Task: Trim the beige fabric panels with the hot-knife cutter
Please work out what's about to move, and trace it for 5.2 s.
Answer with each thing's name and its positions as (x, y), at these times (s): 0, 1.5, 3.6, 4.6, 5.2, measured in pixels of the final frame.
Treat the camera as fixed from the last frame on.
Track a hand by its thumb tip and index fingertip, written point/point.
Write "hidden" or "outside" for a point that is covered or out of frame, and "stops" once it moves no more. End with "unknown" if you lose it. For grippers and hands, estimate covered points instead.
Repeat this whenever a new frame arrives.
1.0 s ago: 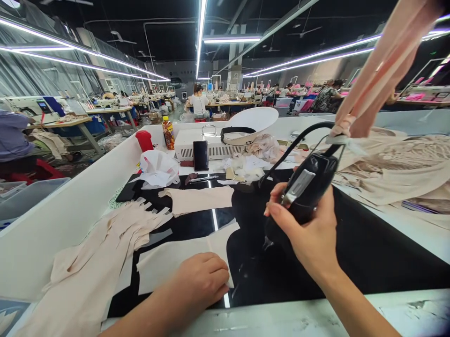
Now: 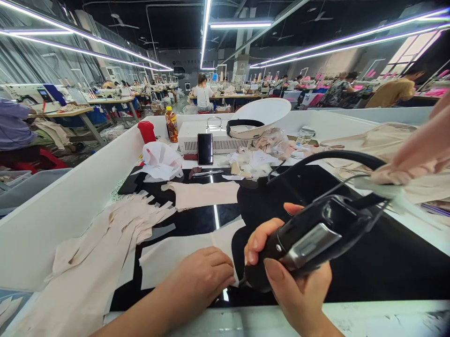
black hot-knife cutter: (309, 240) (307, 233) (328, 206) (321, 217) (321, 216)
beige fabric panel: (186, 257) (185, 258) (184, 274) stops
left hand: (238, 280)/(239, 284) (235, 273)/(234, 278) (233, 288)/(235, 293) (243, 255)/(246, 262) (247, 259)/(248, 269)
right hand: (268, 253)/(288, 209) (265, 244)/(288, 205) (287, 206)/(314, 189) (277, 221)/(304, 216) (276, 219)/(302, 215)

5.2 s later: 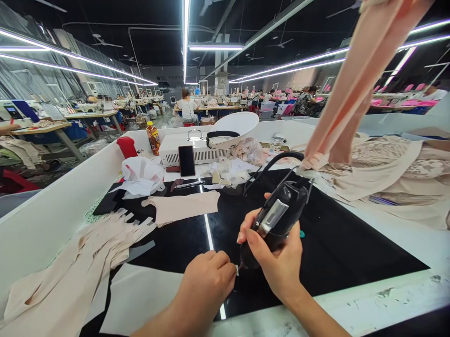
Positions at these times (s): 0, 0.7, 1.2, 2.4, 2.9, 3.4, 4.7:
left hand: (229, 269)/(230, 279) (227, 267)/(229, 281) (226, 267)/(228, 282) (222, 270)/(229, 279) (216, 281)/(219, 289) (212, 290)/(220, 285) (218, 286)/(223, 296)
right hand: (243, 226)/(263, 219) (248, 217)/(267, 212) (244, 220)/(264, 201) (243, 220)/(265, 202) (244, 223)/(264, 215) (246, 223)/(265, 216) (247, 223)/(270, 210)

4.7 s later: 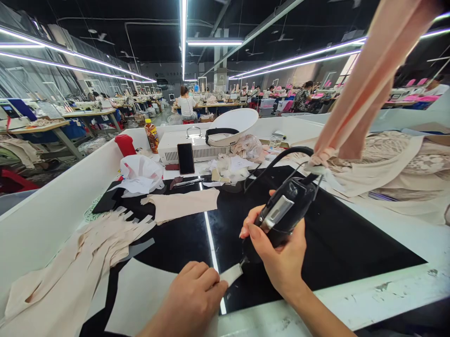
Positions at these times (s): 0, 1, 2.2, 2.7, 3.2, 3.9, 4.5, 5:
black hot-knife cutter: (281, 214) (281, 214) (280, 216) (283, 224) (289, 224) (288, 229) (300, 243) (308, 249)
beige fabric panel: (163, 297) (164, 297) (165, 296) (164, 297) (165, 297) (165, 297) (182, 278) (182, 276)
left hand: (218, 282)/(223, 292) (221, 283)/(230, 282) (219, 284)/(231, 280) (219, 285)/(230, 283) (219, 285)/(229, 284) (206, 297)/(215, 287) (202, 286)/(226, 270) (201, 287)/(223, 278)
right hand: (246, 220)/(269, 206) (247, 220)/(268, 213) (244, 221)/(265, 216) (247, 230)/(267, 219) (249, 230)/(270, 221) (249, 233)/(270, 227) (257, 244)/(286, 217) (259, 250)/(290, 224)

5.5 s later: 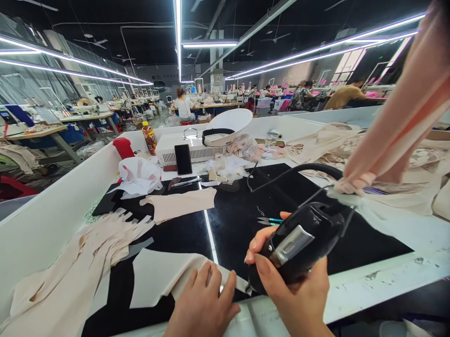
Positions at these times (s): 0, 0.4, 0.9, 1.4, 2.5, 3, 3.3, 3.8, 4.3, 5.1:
black hot-knife cutter: (297, 246) (302, 249) (290, 221) (271, 220) (266, 220) (265, 220) (273, 220) (269, 220) (261, 222) (270, 230)
left hand: (231, 307)/(231, 272) (238, 328)/(240, 279) (251, 327)/(241, 280) (248, 325)/(242, 282) (241, 326)/(240, 286) (241, 324)/(237, 288) (242, 325)/(237, 287) (240, 326)/(237, 287) (235, 323)/(236, 286) (235, 315)/(228, 283)
right hand: (251, 247)/(279, 224) (255, 247)/(283, 221) (255, 227)/(280, 199) (238, 227)/(260, 199) (234, 228)/(254, 220) (232, 228)/(253, 215) (238, 228)/(258, 220) (235, 226)/(256, 210) (230, 229)/(247, 216) (234, 238)/(253, 220)

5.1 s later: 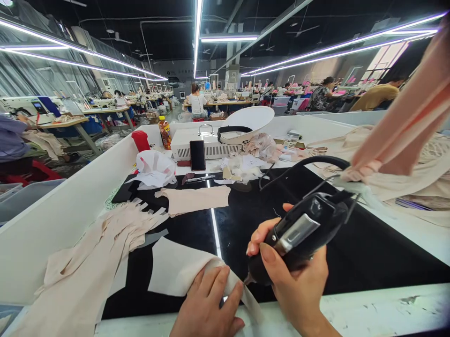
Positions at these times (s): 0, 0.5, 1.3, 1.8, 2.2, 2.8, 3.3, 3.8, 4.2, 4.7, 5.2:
black hot-knife cutter: (299, 235) (280, 225) (267, 211) (267, 213) (264, 211) (264, 213) (283, 211) (310, 246) (298, 244) stops
left hand: (248, 316)/(240, 282) (238, 313)/(238, 282) (236, 317)/(239, 285) (238, 314)/(239, 284) (234, 312)/(237, 286) (232, 315)/(236, 285) (206, 278)/(219, 277) (198, 270)/(217, 256) (197, 272)/(218, 254) (235, 305)/(241, 304) (226, 294)/(235, 284)
right hand: (256, 238)/(279, 223) (246, 228)/(267, 221) (238, 215)/(258, 207) (235, 218)/(258, 203) (232, 218)/(257, 200) (233, 220)/(257, 203) (248, 217)/(268, 205) (268, 250)/(288, 212) (261, 248)/(281, 214) (256, 247)/(278, 213) (259, 251)/(280, 215)

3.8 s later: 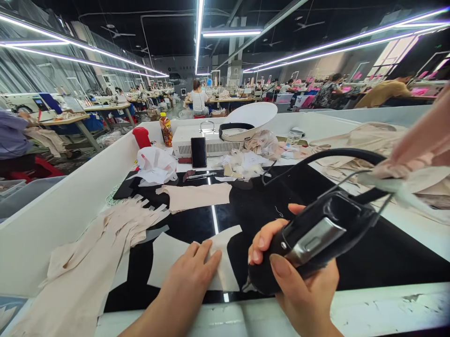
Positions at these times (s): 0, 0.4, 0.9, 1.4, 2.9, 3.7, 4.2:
black hot-knife cutter: (313, 242) (300, 241) (300, 239) (301, 239) (289, 230) (288, 228) (275, 223)
beige fabric panel: (194, 263) (192, 263) (193, 268) (192, 266) (194, 290) stops
left hand: (198, 265)/(218, 252) (198, 267)/(218, 250) (235, 300)/(241, 299) (227, 289)/(235, 280) (229, 315)/(234, 295) (223, 295)/(229, 281) (224, 294)/(232, 279)
right hand: (269, 246)/(290, 209) (262, 244)/(283, 211) (257, 243)/(280, 209) (261, 247)/(282, 211) (251, 237)/(273, 205) (250, 236)/(273, 204) (241, 228)/(263, 201)

